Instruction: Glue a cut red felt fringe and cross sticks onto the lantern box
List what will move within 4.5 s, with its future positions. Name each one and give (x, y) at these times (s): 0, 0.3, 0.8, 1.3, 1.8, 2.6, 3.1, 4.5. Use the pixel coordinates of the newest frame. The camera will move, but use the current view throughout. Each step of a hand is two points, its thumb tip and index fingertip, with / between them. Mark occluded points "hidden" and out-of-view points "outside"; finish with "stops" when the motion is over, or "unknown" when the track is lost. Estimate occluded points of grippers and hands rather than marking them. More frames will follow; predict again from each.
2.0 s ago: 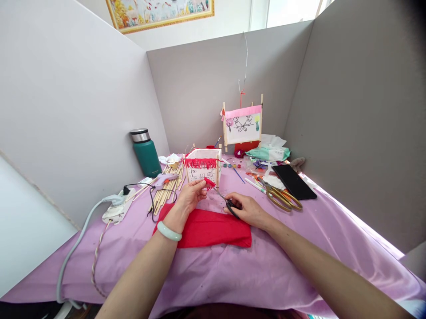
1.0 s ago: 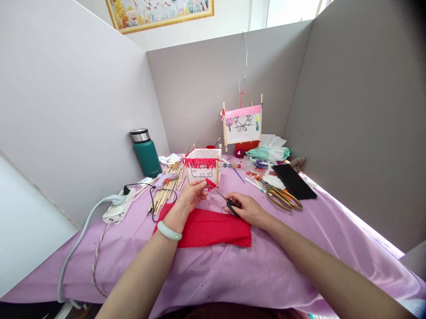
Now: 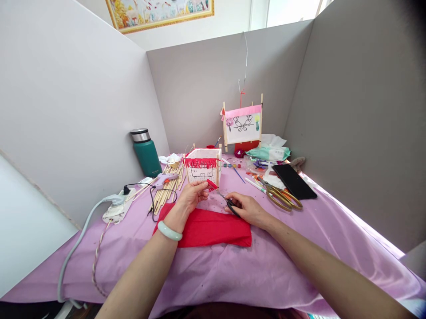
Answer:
red felt fringe strip: (212, 185) (212, 185) (213, 185) (214, 186) (211, 185) (208, 184) (214, 189) (217, 196)
small black-handled scissors: (230, 204) (230, 204) (229, 204) (230, 204) (231, 204) (258, 201) stops
left hand: (209, 183)/(208, 184) (208, 183)/(209, 183) (209, 183)/(210, 183) (210, 183)/(210, 184) (208, 182)/(208, 183) (206, 179)/(205, 180) (209, 181)/(209, 181) (219, 191)/(219, 192)
right hand: (224, 209)/(225, 202) (225, 209)/(225, 202) (225, 209)/(225, 201) (224, 209)/(225, 202) (226, 209)/(226, 202) (246, 197)/(243, 194) (220, 190)/(221, 193) (219, 193)/(221, 196)

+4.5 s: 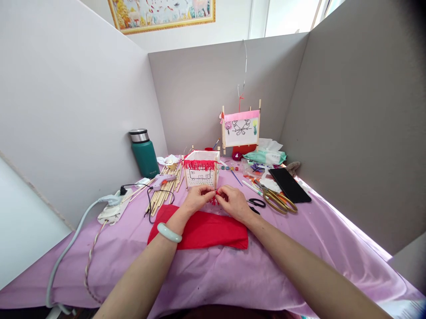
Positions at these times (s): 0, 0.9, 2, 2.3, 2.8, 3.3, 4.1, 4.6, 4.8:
red felt fringe strip: (214, 198) (216, 195) (216, 198) (216, 196) (215, 193) (221, 188) (219, 196) (217, 197) (216, 199)
right hand: (217, 195)/(218, 198) (219, 192)/(217, 194) (217, 192)/(217, 196) (218, 191)/(218, 194) (217, 191)/(217, 194) (230, 182)/(232, 188) (226, 185)/(226, 191) (222, 197)/(213, 190) (221, 196)/(218, 196)

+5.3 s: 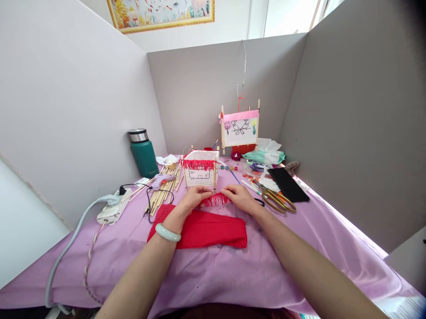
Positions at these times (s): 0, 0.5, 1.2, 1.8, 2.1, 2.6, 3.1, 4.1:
left hand: (214, 193)/(212, 194) (203, 191)/(205, 194) (201, 196)/(204, 193) (211, 199)/(214, 201) (209, 199)/(212, 199) (209, 198)/(213, 199) (199, 195)/(202, 194) (204, 198)/(204, 199)
right hand: (222, 191)/(222, 198) (224, 195)/(227, 198) (230, 192)/(231, 193) (232, 194)/(227, 194) (233, 195)/(225, 194) (233, 195)/(227, 195) (230, 196)/(225, 197) (225, 194)/(224, 194)

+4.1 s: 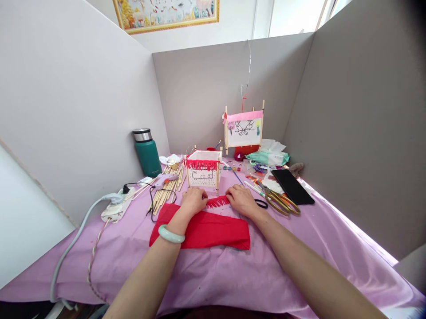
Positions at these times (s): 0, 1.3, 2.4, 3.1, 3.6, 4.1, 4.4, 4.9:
red felt fringe strip: (217, 202) (218, 200) (218, 199) (219, 204) (225, 204) (225, 207) (226, 208) (219, 207)
left hand: (206, 199)/(206, 199) (218, 197)/(216, 195) (217, 191)/(214, 195) (208, 196)/(207, 200) (214, 198)/(216, 200) (216, 203)/(219, 205) (217, 204)/(219, 206) (205, 189)/(207, 191)
right hand: (228, 195)/(227, 195) (221, 196)/(218, 197) (222, 194)/(224, 200) (226, 197)/(224, 196) (233, 193)/(232, 193) (235, 195)/(233, 196) (231, 203)/(232, 205) (229, 201)/(232, 202)

